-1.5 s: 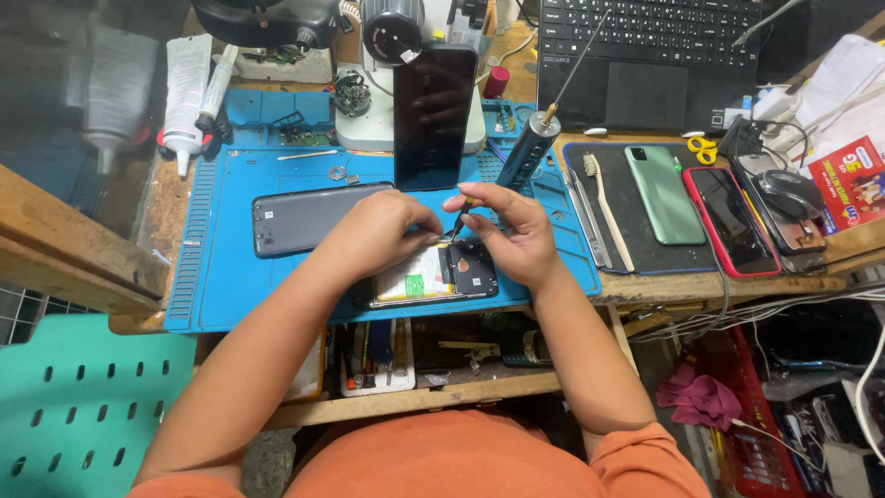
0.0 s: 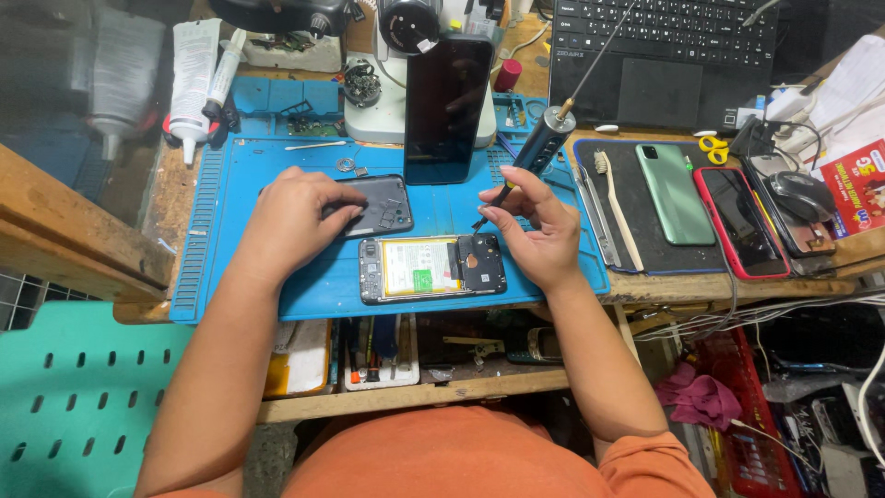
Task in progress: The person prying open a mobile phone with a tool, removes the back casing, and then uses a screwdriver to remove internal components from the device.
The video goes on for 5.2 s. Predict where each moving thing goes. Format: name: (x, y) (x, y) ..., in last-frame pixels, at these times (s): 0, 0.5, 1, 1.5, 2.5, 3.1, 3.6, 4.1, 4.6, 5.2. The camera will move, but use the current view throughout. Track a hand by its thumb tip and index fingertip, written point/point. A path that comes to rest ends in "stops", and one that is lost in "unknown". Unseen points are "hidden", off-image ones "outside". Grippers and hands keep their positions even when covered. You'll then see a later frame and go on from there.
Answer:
small black and yellow screwdriver: (495, 202) (480, 209) (493, 207) (486, 205) (483, 206) (491, 196) (490, 202) (493, 197) (503, 198) (520, 197)
left hand: (353, 214)/(357, 202) (342, 174)/(346, 162) (354, 186)/(355, 176) (366, 199)/(369, 190) (421, 229)/(424, 219) (426, 241)/(431, 229) (428, 240)/(434, 231) (428, 241)/(434, 230) (436, 244)/(435, 231) (363, 202)/(367, 190)
right hand: (486, 210)/(503, 167) (472, 203)/(477, 182) (494, 199)/(496, 177) (479, 230)/(490, 185) (476, 226)/(483, 189) (487, 207)/(497, 165) (480, 208)/(493, 166) (487, 204)/(497, 161) (490, 209)/(524, 163) (509, 195)/(532, 155)

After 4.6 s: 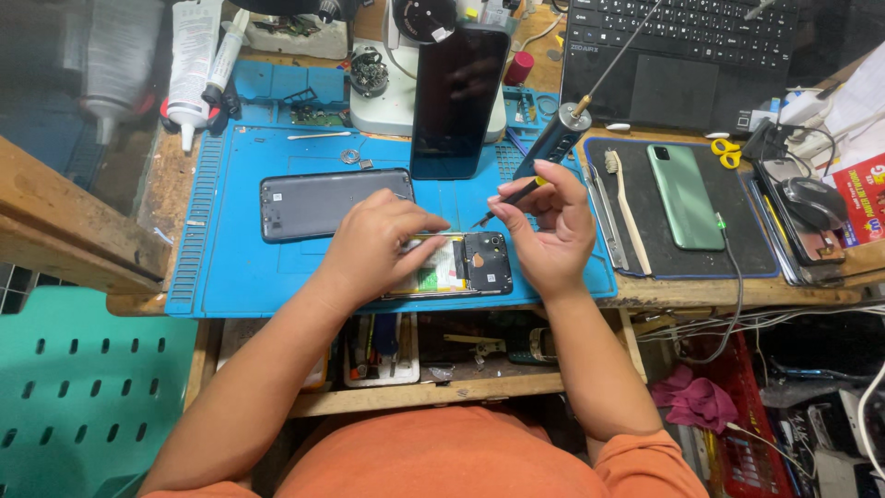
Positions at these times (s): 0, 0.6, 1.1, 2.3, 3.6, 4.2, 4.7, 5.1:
small black and yellow screwdriver: (513, 198) (530, 198) (523, 204) (523, 199) (524, 198) (513, 232) (548, 212) (537, 217)
left hand: (441, 243)/(441, 229) (367, 197)/(371, 184) (366, 204)/(367, 193) (376, 197)/(379, 191) (382, 203)/(383, 196) (454, 275)/(453, 250) (360, 191)/(365, 181) (361, 202)/(365, 189)
right hand: (498, 209)/(537, 163) (518, 194)/(544, 155) (509, 205)/(530, 164) (525, 193)/(531, 160) (517, 204)/(531, 166) (498, 248)/(554, 205) (533, 216)/(569, 179) (521, 223)/(549, 183)

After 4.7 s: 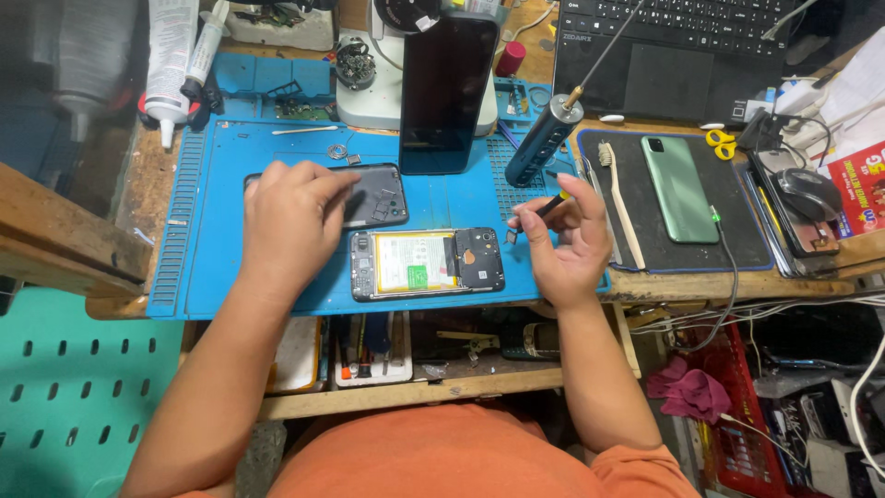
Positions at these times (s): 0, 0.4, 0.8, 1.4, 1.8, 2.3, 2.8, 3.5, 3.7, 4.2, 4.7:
small black and yellow screwdriver: (539, 212) (529, 217) (526, 228) (524, 229) (523, 229) (519, 235) (521, 227) (528, 218) (485, 222) (526, 217) (515, 224)
left hand: (348, 193)/(354, 182) (350, 203)/(354, 190) (355, 200)/(358, 189) (359, 202)/(364, 190) (363, 203)/(366, 191) (365, 205)/(371, 194) (367, 209)/(372, 196) (410, 253)/(409, 224) (418, 269)/(420, 239) (351, 200)/(361, 186) (357, 204)/(359, 191)
right hand: (525, 216)/(560, 178) (512, 223)/(540, 182) (511, 232)/(541, 206) (522, 218)/(540, 196) (519, 224)/(538, 194) (521, 235)/(532, 213) (502, 237)/(531, 202) (514, 228)/(559, 194) (480, 230)/(529, 194) (519, 220)/(546, 178) (507, 226)/(530, 189)

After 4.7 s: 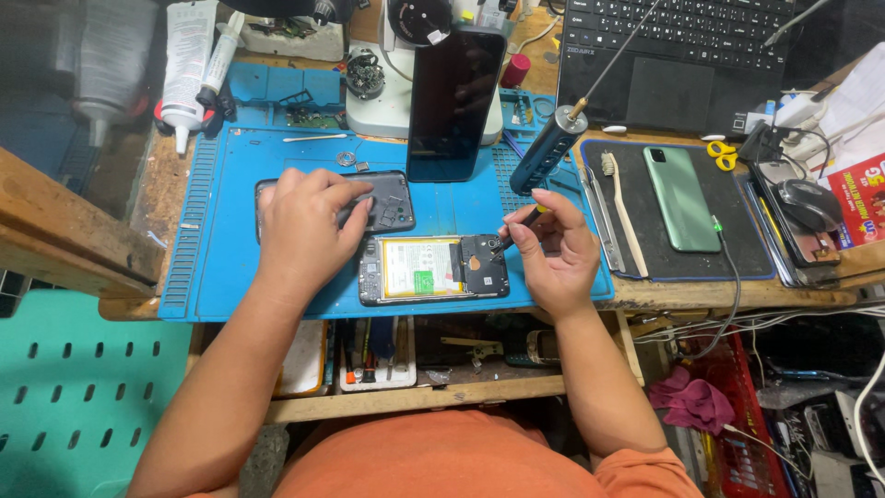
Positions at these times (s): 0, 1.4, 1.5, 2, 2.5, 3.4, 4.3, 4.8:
small black and yellow screwdriver: (520, 227) (508, 234) (512, 233) (504, 237) (508, 233) (516, 244) (483, 234) (481, 243)
left hand: (364, 206)/(366, 193) (375, 209)/(378, 199) (375, 209)/(378, 199) (381, 212)/(382, 203) (385, 217)/(389, 206) (424, 262)/(421, 254) (366, 206)/(363, 196) (372, 210)/(372, 199)
right hand: (512, 229)/(535, 193) (511, 248)/(520, 213) (499, 232)/(518, 206) (505, 241)/(508, 208) (499, 239)/(515, 208) (496, 260)/(559, 221) (470, 243)/(483, 205) (474, 243)/(478, 230)

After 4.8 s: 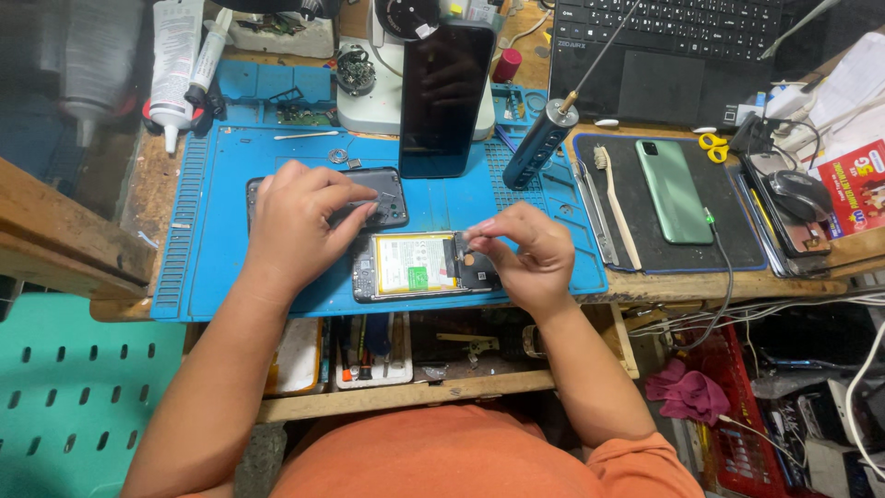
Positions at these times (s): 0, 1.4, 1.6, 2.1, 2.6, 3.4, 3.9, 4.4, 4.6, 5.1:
small black and yellow screwdriver: (478, 241) (479, 241) (479, 233) (485, 228) (501, 244) (489, 270) (478, 269) (483, 272) (490, 267) (480, 270)
left hand: (369, 209)/(369, 198) (379, 218)/(380, 209) (379, 220)/(380, 209) (394, 240)/(398, 224) (431, 270)/(427, 262) (367, 209)/(369, 199) (381, 216)/(382, 206) (392, 235)/(397, 224) (392, 234)/(397, 224) (397, 242)/(400, 231)
right hand: (471, 241)/(475, 228) (466, 241)/(476, 221) (470, 254)/(487, 216) (470, 243)/(490, 192) (478, 261)/(538, 225) (479, 284)/(497, 248) (482, 268)/(476, 249) (491, 277)/(492, 263) (484, 265)/(496, 243) (489, 273)/(489, 259)

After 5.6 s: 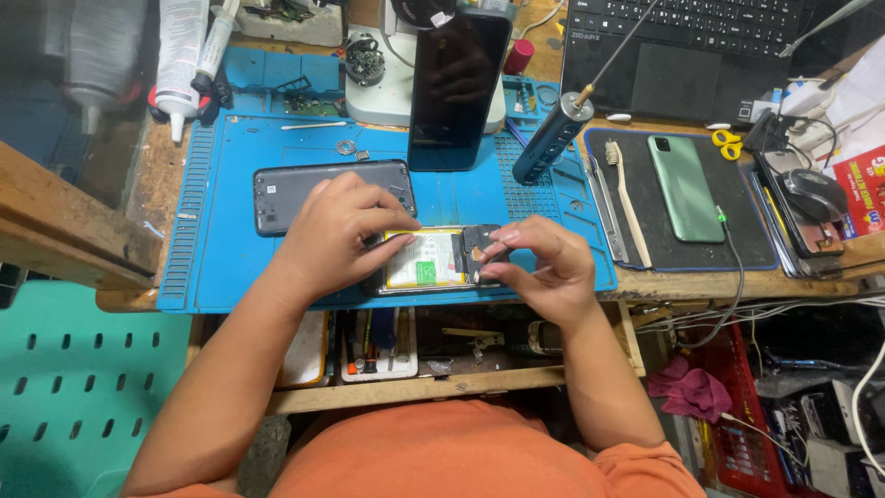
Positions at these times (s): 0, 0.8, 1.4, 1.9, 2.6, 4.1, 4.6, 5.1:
small black and yellow screwdriver: (491, 260) (533, 249) (548, 254) (538, 259) (526, 273) (525, 259) (528, 265) (553, 245)
left hand: (406, 243)/(410, 232) (456, 290)/(453, 264) (347, 190)/(357, 177) (388, 211)/(388, 191) (418, 296)/(435, 232) (427, 290)/(433, 243) (468, 306)/(464, 277) (338, 192)/(346, 180)
right hand: (487, 267)/(501, 235) (517, 264)/(581, 231) (537, 254)/(574, 217) (525, 263)/(556, 234) (535, 273)/(536, 262) (515, 287)/(537, 237) (508, 282)/(573, 242) (538, 249)/(581, 212)

